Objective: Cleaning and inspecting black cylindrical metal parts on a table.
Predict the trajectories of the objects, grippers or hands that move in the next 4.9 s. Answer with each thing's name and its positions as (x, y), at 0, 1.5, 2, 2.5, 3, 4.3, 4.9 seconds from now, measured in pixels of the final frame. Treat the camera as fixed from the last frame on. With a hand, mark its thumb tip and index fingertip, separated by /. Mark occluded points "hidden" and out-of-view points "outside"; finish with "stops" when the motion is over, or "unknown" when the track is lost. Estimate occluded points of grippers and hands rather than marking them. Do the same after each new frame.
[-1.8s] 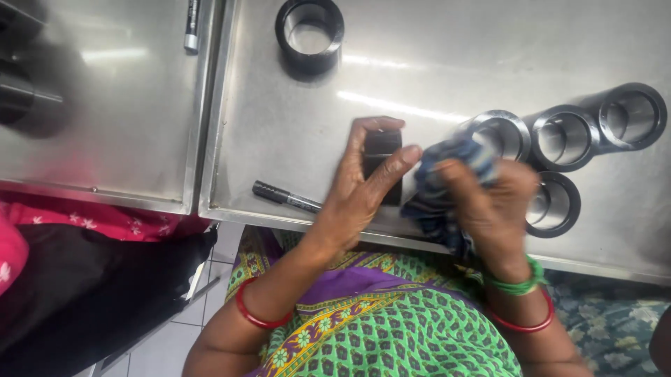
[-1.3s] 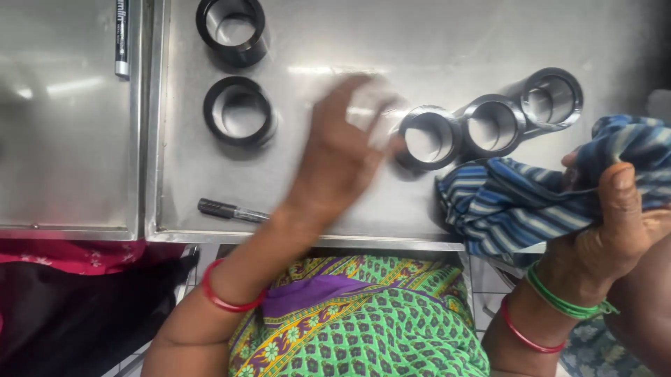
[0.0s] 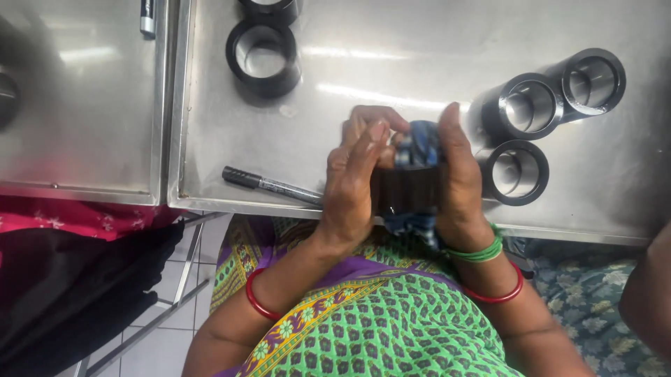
blue striped cloth: (419, 152) (466, 161) (528, 155) (614, 230) (625, 234) (408, 215) (433, 195)
black metal ring: (407, 188) (435, 143) (344, 83) (297, 40) stops
black metal ring: (526, 107) (526, 107) (526, 107) (526, 107) (430, 102) (400, 189) (427, 152)
left hand: (374, 126)/(400, 130) (453, 141)/(458, 122) (376, 117)/(368, 67) (447, 102)/(479, 67) (441, 141)/(434, 123) (378, 121)/(399, 140) (386, 116)/(417, 125)
right hand: (463, 112)/(418, 159) (440, 149)/(478, 128) (550, 106)/(560, 122) outside (584, 229)/(604, 202) (415, 129)/(395, 149) (411, 163)/(430, 166)

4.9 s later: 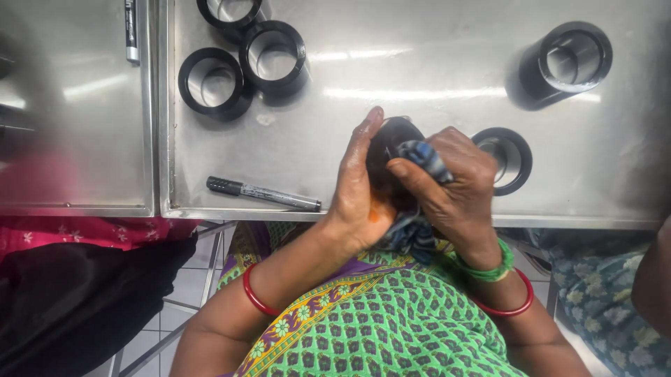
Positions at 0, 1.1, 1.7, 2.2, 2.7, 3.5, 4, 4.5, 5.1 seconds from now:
blue striped cloth: (417, 194) (494, 188) (624, 211) (420, 162) (441, 168) (445, 208) (429, 196) (540, 162) (533, 165)
black metal ring: (394, 152) (370, 44) (317, 25) stops
black metal ring: (570, 61) (570, 61) (570, 61) (570, 61) (570, 61) (570, 61) (570, 61) (593, 60) (428, 139)
black metal ring: (500, 160) (500, 160) (492, 164) (409, 176) (435, 167) (436, 181) (400, 164) (271, 121) (253, 128)
left hand: (367, 117)/(399, 124) (398, 82)/(388, 42) (468, 203)/(478, 193) (418, 120)/(436, 138) (394, 124)/(398, 151) (393, 114)/(431, 131) (369, 107)/(403, 130) (326, 145)/(288, 132) (431, 182)/(427, 166)
right hand: (392, 163)/(413, 164) (482, 147)/(503, 144) outside (398, 207)/(409, 177) (475, 133)/(433, 134) (504, 113)/(447, 167) (448, 122)/(423, 140) (558, 99)/(592, 62) (543, 156)/(543, 142)

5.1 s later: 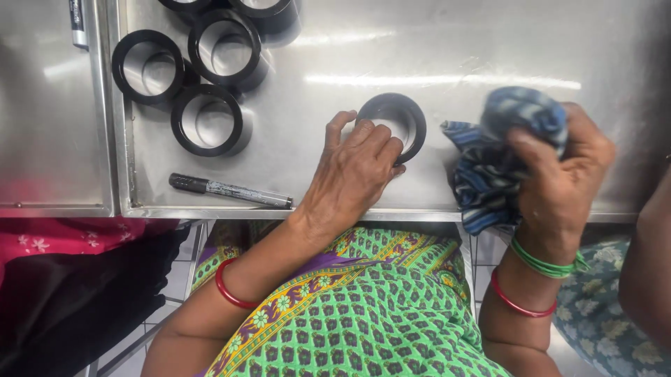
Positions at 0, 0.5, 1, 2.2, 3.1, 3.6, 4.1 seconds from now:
blue striped cloth: (501, 152) (397, 136) (412, 196) (410, 147) (433, 125) (453, 120) (422, 157)
black metal ring: (392, 128) (376, 191) (388, 270) (406, 170) (406, 142) (421, 149) (356, 105)
left hand: (401, 171)/(395, 155) (352, 148)/(375, 148) (353, 169)/(378, 194) (345, 101)/(388, 126) (376, 118)/(380, 102) (445, 146)/(425, 131) (359, 101)/(370, 100)
right hand: (511, 142)/(511, 128) (368, 166)/(372, 137) (446, 172)/(394, 208) (452, 106)/(420, 116) (420, 111)/(413, 101) (460, 75)/(447, 95) (406, 144)/(413, 135)

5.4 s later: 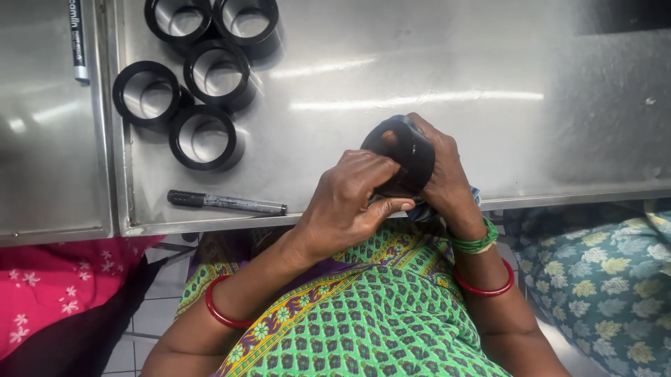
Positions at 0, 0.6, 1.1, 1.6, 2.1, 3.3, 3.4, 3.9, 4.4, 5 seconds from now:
blue striped cloth: (428, 212) (444, 166) (431, 172) (410, 174) (310, 141) (288, 79) (278, 83) (273, 113) (243, 100) (252, 98)
black metal ring: (398, 157) (328, 143) (323, 154) (288, 89) stops
left hand: (413, 208)/(394, 179) (320, 146)/(302, 135) (303, 153)/(272, 101) (257, 116)/(260, 96) (239, 112)/(228, 101) (175, 132)/(161, 126) (175, 133)/(161, 127) (225, 162)/(214, 158) (86, 122)/(71, 123) (93, 117)/(81, 116)
right hand: (381, 147)/(389, 133) (432, 135)/(433, 129) (421, 144)/(424, 138) (410, 160)/(400, 148) (311, 173)/(291, 121) (185, 14)/outside (175, 11)/outside (270, 177)/(246, 165) (160, 40)/(140, 17) (130, 43)/(105, 33)

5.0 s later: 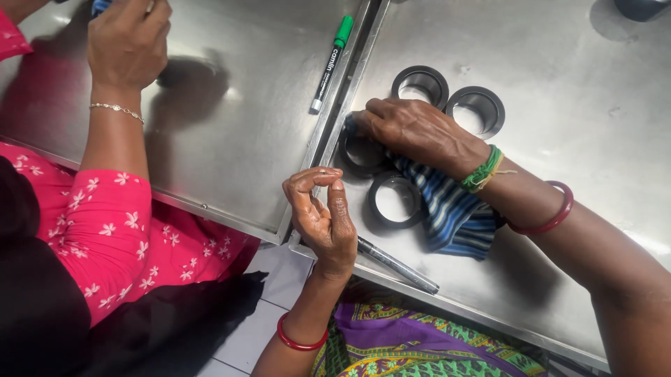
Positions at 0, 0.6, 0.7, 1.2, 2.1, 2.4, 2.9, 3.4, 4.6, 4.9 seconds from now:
blue striped cloth: (449, 204) (459, 232) (463, 235) (542, 228) (563, 253) (563, 253) (562, 255) (563, 256) outside outside
black metal ring: (363, 150) (363, 150) (363, 150) (363, 150) (363, 150) (363, 150) (363, 150) (384, 167) (630, 262) outside
left hand: (336, 181)/(333, 180) (340, 186)/(337, 185) (342, 187)/(337, 185) (364, 145)/(353, 126) (374, 145)/(370, 134) (372, 145)/(366, 140) (351, 129)/(365, 131) (359, 200)/(374, 185) (656, 224)/(619, 263) outside
right hand: (373, 128)/(361, 116) (388, 152)/(405, 147) (406, 172)/(418, 163) (611, 192)/(607, 195) (634, 211)/(615, 223) (631, 213)/(614, 223) (628, 216)/(617, 231) (620, 210)/(623, 220) (609, 294)/(609, 237) (655, 311)/(647, 244)

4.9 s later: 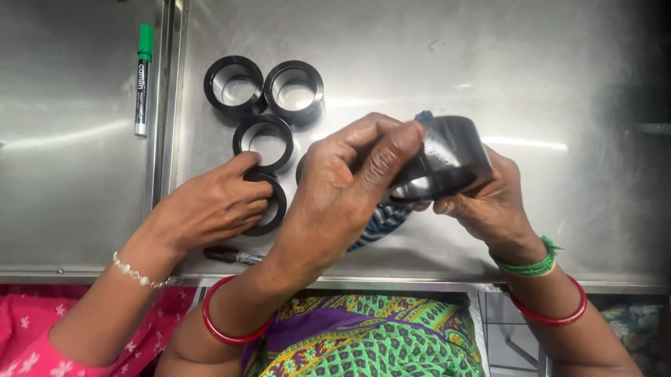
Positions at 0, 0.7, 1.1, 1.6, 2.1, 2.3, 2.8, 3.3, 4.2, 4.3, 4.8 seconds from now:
black metal ring: (438, 159) (369, 153) (385, 185) (406, 227) (395, 230) (394, 231) (397, 236) (395, 235) (356, 202) (358, 203) (385, 234)
left hand: (405, 134)/(428, 155) (386, 160)/(380, 106) (421, 207)/(410, 146) (473, 268)/(433, 247) (453, 271)/(416, 250) (450, 276)/(406, 244) (452, 284)/(405, 250) (451, 279)/(406, 250) (373, 228)/(329, 187) (373, 228)/(329, 187) (453, 271)/(387, 224)
right hand: (436, 207)/(428, 147) (420, 181)/(423, 154) (415, 183)/(410, 163) (412, 190)/(404, 180) (403, 207)/(393, 194) (392, 206)/(393, 196) (395, 210)/(397, 199) (392, 208)/(397, 200) (395, 184)/(388, 189) (395, 186)/(388, 189) (395, 210)/(390, 197)

